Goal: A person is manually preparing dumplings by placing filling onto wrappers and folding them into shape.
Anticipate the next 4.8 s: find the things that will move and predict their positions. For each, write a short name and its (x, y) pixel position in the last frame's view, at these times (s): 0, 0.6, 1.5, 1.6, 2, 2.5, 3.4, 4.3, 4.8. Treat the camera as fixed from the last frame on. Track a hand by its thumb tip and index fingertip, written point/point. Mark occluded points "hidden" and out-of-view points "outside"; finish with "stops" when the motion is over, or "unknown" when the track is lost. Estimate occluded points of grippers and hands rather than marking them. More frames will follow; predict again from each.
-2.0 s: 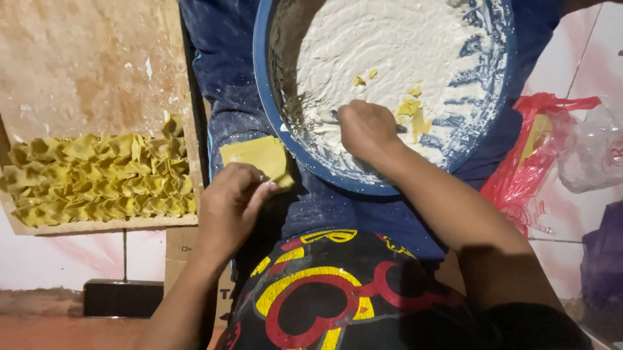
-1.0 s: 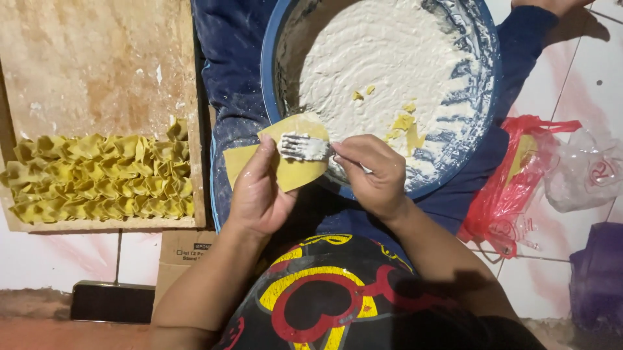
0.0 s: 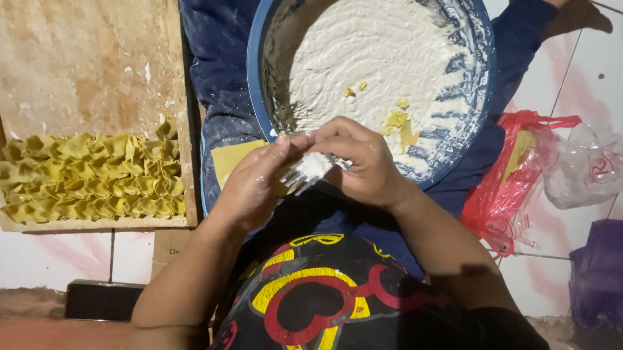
metal fork: (326, 163) (321, 173) (331, 151) (325, 153) (338, 129) (339, 122) (343, 133) (342, 142) (360, 139)
yellow dumpling wrapper: (295, 163) (298, 158) (310, 165) (305, 168) (192, 124) (156, 118) (157, 128) stops
yellow dumpling wrapper: (232, 160) (232, 160) (232, 160) (232, 160) (232, 160) (232, 160) (235, 157) (275, 129) (349, 138)
left hand: (280, 138)/(311, 140) (304, 168)/(307, 150) (315, 164)/(319, 153) (313, 166)/(315, 156) (194, 115)/(188, 118) (158, 123)/(148, 124) (265, 187)/(263, 182) (260, 128)/(263, 111) (298, 118)/(320, 106)
right hand: (305, 160)/(308, 151) (308, 161)/(306, 159) (316, 153)/(319, 149) (316, 150)/(314, 146) (333, 138)/(329, 129) (342, 133)/(338, 127) (354, 137)/(352, 143) (343, 154)/(341, 142) (365, 153)/(366, 139)

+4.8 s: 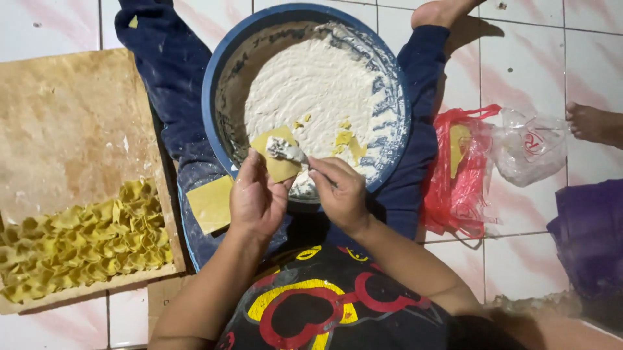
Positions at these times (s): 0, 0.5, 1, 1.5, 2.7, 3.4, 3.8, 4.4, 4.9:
metal fork: (303, 159) (306, 171) (305, 187) (301, 181) (312, 193) (327, 167) (322, 161) (318, 162) (303, 170)
yellow dumpling wrapper: (276, 155) (272, 155) (280, 157) (297, 165) (294, 180) (296, 182) (296, 180) stops
left hand: (250, 153)/(268, 140) (249, 153)/(265, 146) (254, 163)/(269, 160) (282, 169)/(295, 182) (293, 185)/(293, 169) (291, 184)/(292, 172) (289, 184)/(290, 172) (291, 180)/(290, 164) (290, 186)/(290, 170)
right hand: (310, 170)/(308, 158) (317, 182)/(313, 170) (303, 188)/(293, 168) (309, 171)/(302, 171) (307, 179)/(298, 180) (311, 181)/(309, 176) (309, 181)/(306, 170) (299, 188)/(304, 167) (296, 178)/(296, 169)

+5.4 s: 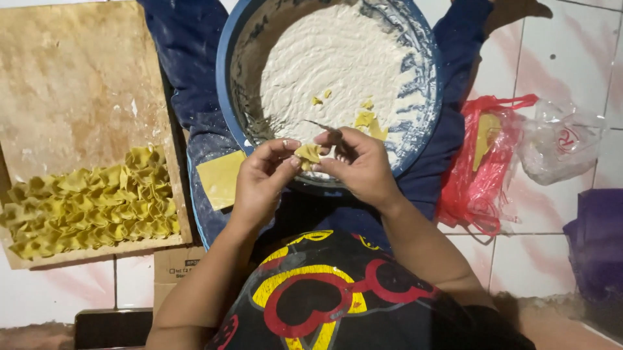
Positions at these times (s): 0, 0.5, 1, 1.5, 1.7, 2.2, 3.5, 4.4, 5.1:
metal fork: (333, 134) (336, 135) (338, 127) (341, 121) (334, 121) (335, 129) (316, 148) (304, 165) (287, 160)
yellow dumpling wrapper: (309, 156) (295, 140) (307, 120) (307, 122) (303, 124) (294, 132) stops
yellow dumpling wrapper: (221, 180) (221, 180) (223, 181) (222, 180) (218, 179) (212, 178) (223, 175) (219, 158) (236, 156)
left hand: (300, 162)/(297, 143) (241, 186)/(237, 182) (249, 197)/(245, 198) (253, 194)/(245, 194) (248, 194)/(240, 198) (222, 189)/(221, 192) (192, 176)/(208, 162) (196, 153)/(206, 141) (203, 159)/(220, 149)
right hand: (314, 166)/(317, 146) (345, 143)/(336, 136) (346, 129)/(343, 131) (332, 122)/(330, 126) (343, 120)/(344, 125) (339, 128)/(340, 132) (320, 151)/(316, 155) (308, 171)/(302, 165) (299, 169)/(293, 161)

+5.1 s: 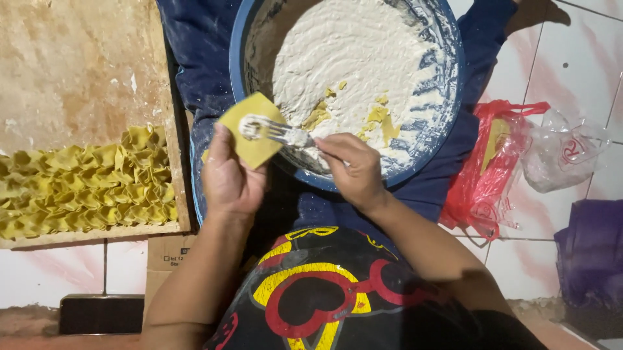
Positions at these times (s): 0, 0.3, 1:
metal fork: (306, 140) (331, 140) (319, 151)
yellow dumpling wrapper: (253, 130) (221, 121) (231, 128)
left hand: (215, 130)/(233, 121) (173, 120)/(196, 107) (188, 122)/(210, 110)
right hand: (317, 150)/(313, 142) (338, 143)/(336, 144) (328, 156)/(321, 151)

